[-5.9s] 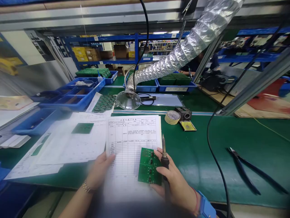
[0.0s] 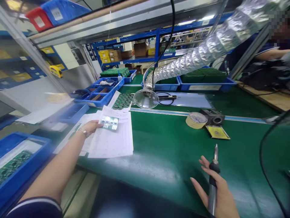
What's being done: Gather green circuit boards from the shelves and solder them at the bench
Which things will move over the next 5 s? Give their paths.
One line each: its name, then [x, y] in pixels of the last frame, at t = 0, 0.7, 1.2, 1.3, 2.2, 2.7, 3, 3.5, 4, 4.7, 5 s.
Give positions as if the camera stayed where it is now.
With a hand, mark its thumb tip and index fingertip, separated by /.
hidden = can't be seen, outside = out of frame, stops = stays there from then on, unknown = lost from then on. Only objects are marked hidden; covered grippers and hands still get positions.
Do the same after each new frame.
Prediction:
soldering iron: [213, 179] [214, 178] [190, 166] [190, 166] [190, 167] [190, 166] [190, 166] [195, 170] [200, 174] [197, 160] [187, 157]
green circuit board: [109, 123] [148, 140] [151, 141] [151, 141] [154, 158] [154, 158] [155, 159] [164, 162] [173, 169] [180, 175] [172, 172]
stack of printed forms with handwriting: [112, 133] [154, 158] [158, 157] [158, 157] [156, 156] [155, 156] [155, 156] [157, 152] [156, 153] [159, 154] [159, 154]
left hand: [108, 124]/[106, 125] [134, 131]/[129, 122] [160, 150]/[150, 130] [159, 149]/[150, 130] [153, 170]/[154, 143] [149, 162]/[158, 142] [151, 164]/[160, 146] [164, 170]/[165, 154] [172, 175]/[173, 163] [153, 189]/[162, 156] [148, 155]/[151, 141]
right hand: [194, 179]/[202, 169] [197, 181]/[202, 172] [180, 177]/[181, 159] [180, 177]/[182, 159] [179, 177]/[181, 158] [179, 176]/[181, 158] [178, 175]/[180, 157] [178, 174]/[187, 162] [185, 173]/[190, 163] [190, 159]/[188, 150] [180, 159]/[177, 150]

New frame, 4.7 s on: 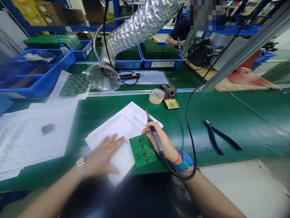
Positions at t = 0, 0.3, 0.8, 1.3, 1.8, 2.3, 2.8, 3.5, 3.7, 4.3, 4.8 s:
soldering iron: [155, 133] [147, 133] [158, 153] [170, 170] [168, 170] [167, 170] [166, 170] [170, 163] [170, 160] [170, 158] [169, 157]
green circuit board: [143, 150] [137, 150] [135, 151] stops
thin solder wire: [85, 113] [85, 113] [90, 117] [94, 112] [98, 110] [98, 110] [99, 110] [84, 120] [88, 114] [92, 113] [90, 114]
left hand: [120, 173]/[126, 139] [111, 143]/[114, 126] [94, 119]/[96, 118] [120, 139]/[121, 140] [128, 143]/[129, 145] [130, 144]/[130, 146] [130, 144]/[132, 145] [124, 157]/[125, 160] [124, 150]/[126, 151] [128, 147]/[129, 148] [126, 149]/[127, 150]
right hand: [149, 134]/[147, 127] [141, 136]/[139, 129] [151, 156]/[149, 151] [157, 163]/[153, 152] [156, 163]/[151, 158] [154, 163]/[149, 158] [154, 163]/[149, 158] [157, 158]/[153, 155] [157, 155]/[153, 153] [156, 151]/[153, 151] [156, 152]/[153, 151]

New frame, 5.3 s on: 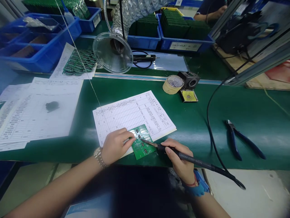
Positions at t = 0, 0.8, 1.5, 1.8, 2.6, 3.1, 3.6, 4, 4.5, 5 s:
soldering iron: [184, 156] [182, 153] [176, 147] [175, 147] [187, 104] [160, 163] [160, 162] [160, 162] [165, 156] [167, 154]
thin solder wire: [96, 95] [90, 97] [96, 96] [96, 96] [92, 94] [93, 96] stops
left hand: [134, 138]/[134, 139] [125, 122]/[125, 122] [129, 121]/[129, 122] [128, 121]/[128, 121] [124, 119]/[124, 121] [124, 123]/[123, 124] stops
right hand: [167, 147]/[163, 146] [164, 145]/[162, 139] [158, 141]/[155, 137] [158, 140]/[154, 136] [180, 94]/[181, 86] [151, 152]/[143, 148] [148, 150]/[141, 145] [148, 150]/[141, 146] [152, 148]/[146, 143] [153, 146]/[147, 141]

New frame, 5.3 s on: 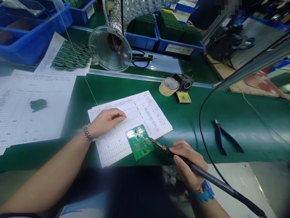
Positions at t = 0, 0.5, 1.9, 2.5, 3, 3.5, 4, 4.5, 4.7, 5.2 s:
soldering iron: [190, 165] [202, 181] [192, 195] [199, 190] [202, 173] [196, 168] [193, 166] [196, 163] [196, 163] [196, 167]
thin solder wire: [92, 94] [89, 102] [101, 101] [92, 102] [89, 103] stops
left hand: [125, 118]/[125, 120] [127, 138]/[129, 137] [141, 154]/[143, 157] [130, 151]/[134, 153] [128, 152]/[131, 154] stops
right hand: [175, 158]/[171, 153] [183, 168]/[180, 164] [175, 180]/[171, 179] [183, 178]/[179, 175] [184, 161]/[180, 162] [178, 158]/[174, 157] [175, 157]/[170, 155] [179, 156]/[174, 155] [181, 155]/[176, 155] [177, 157]/[172, 157]

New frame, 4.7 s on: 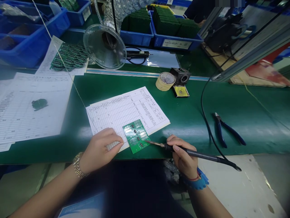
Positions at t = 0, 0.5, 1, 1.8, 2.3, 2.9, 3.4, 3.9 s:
soldering iron: [189, 152] [189, 156] [181, 154] [181, 151] [202, 147] [208, 149] [203, 102] [210, 87]
thin solder wire: [81, 97] [82, 97] [80, 98] [80, 98] [84, 93] [76, 89] [92, 94] [92, 94]
left hand: [120, 143]/[124, 143] [122, 144]/[125, 145] [120, 143]/[123, 145] [120, 143]/[123, 143] [115, 120]/[116, 118] [102, 98]/[99, 89] [88, 92]/[89, 89] [100, 100]/[100, 96]
right hand: [175, 146]/[170, 145] [171, 147]/[166, 147] [161, 147]/[156, 146] [163, 144]/[158, 145] [191, 140]/[186, 137] [196, 141]/[192, 137] [192, 99]/[192, 89] [206, 80]/[205, 81]

